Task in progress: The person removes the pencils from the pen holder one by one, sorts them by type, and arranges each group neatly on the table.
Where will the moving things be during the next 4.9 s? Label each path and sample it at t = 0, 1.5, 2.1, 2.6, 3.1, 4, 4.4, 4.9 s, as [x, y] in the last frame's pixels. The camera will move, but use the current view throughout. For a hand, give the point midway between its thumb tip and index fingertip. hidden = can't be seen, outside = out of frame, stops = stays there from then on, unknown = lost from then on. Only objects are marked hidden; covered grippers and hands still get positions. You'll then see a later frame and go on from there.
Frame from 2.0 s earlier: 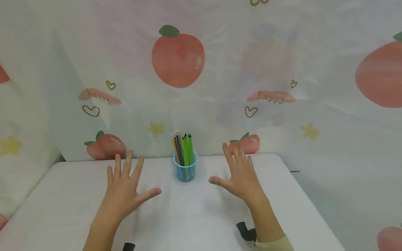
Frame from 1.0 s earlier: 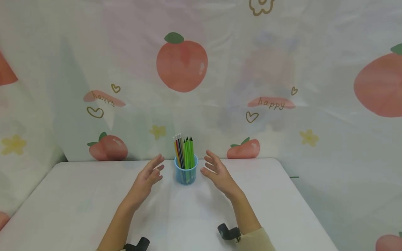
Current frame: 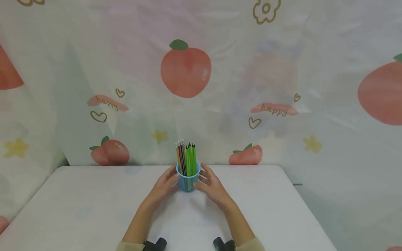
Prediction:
blue pen holder: [188, 178] [188, 194] [188, 200] [188, 206] stops
green pencil: hidden hidden hidden hidden hidden [196, 193] [199, 190] [201, 185]
left hand: [186, 168] [189, 182] [189, 187] [189, 193] [189, 195] stops
right hand: [205, 172] [201, 183] [202, 188] [203, 194] [203, 192] [202, 187] [205, 183] [209, 177]

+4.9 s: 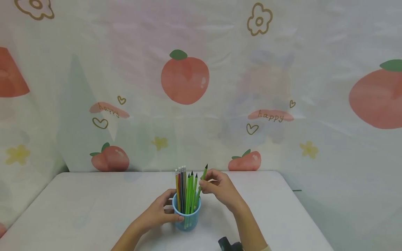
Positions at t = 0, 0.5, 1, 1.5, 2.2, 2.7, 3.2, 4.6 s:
green pencil: [200, 189] [204, 181] [213, 181] [214, 185] [210, 203] [209, 210] [210, 214] [208, 216]
right hand: [208, 181] [213, 174] [219, 171] [220, 174] [213, 188] [212, 196] [212, 199] [204, 186]

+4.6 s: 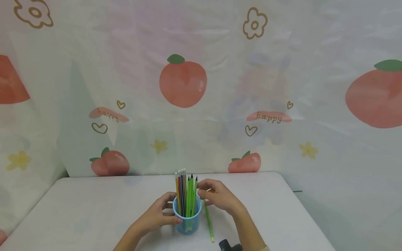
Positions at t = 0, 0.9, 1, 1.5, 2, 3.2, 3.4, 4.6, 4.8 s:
green pencil: [194, 199] [197, 199] [197, 199] [198, 196] [199, 194] [204, 188] [206, 186] [212, 189] [213, 190]
right hand: [204, 189] [206, 191] [206, 190] [207, 187] [210, 184] [215, 177] [217, 175] [220, 176] [220, 177]

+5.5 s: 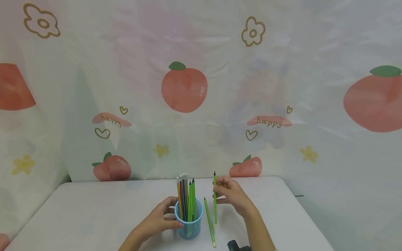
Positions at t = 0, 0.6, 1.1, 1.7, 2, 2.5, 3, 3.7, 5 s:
green pencil: [215, 198] [216, 204] [217, 211] [217, 214] [217, 215] [219, 218] [215, 221] stops
right hand: [221, 187] [220, 189] [220, 193] [221, 198] [221, 199] [221, 201] [221, 203] [211, 192] [201, 197]

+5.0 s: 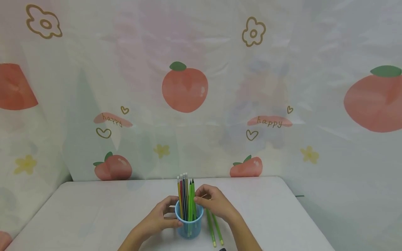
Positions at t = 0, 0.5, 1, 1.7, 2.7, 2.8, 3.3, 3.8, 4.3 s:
green pencil: [193, 202] [194, 200] [200, 192] [211, 185] [221, 193] [221, 193] [222, 200] [223, 207] [223, 212]
right hand: [202, 197] [203, 194] [208, 186] [219, 177] [228, 182] [228, 183] [228, 189] [228, 197] [227, 202]

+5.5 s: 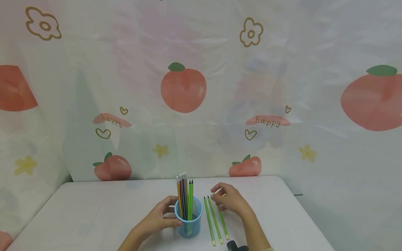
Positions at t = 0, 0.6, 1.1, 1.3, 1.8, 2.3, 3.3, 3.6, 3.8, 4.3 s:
green pencil: [191, 202] [191, 202] [192, 202] [193, 201] [196, 200] [200, 198] [208, 189] [210, 188] [213, 187] [217, 187]
right hand: [218, 194] [202, 192] [200, 195] [201, 195] [204, 192] [208, 189] [217, 180] [221, 179] [222, 178] [225, 177]

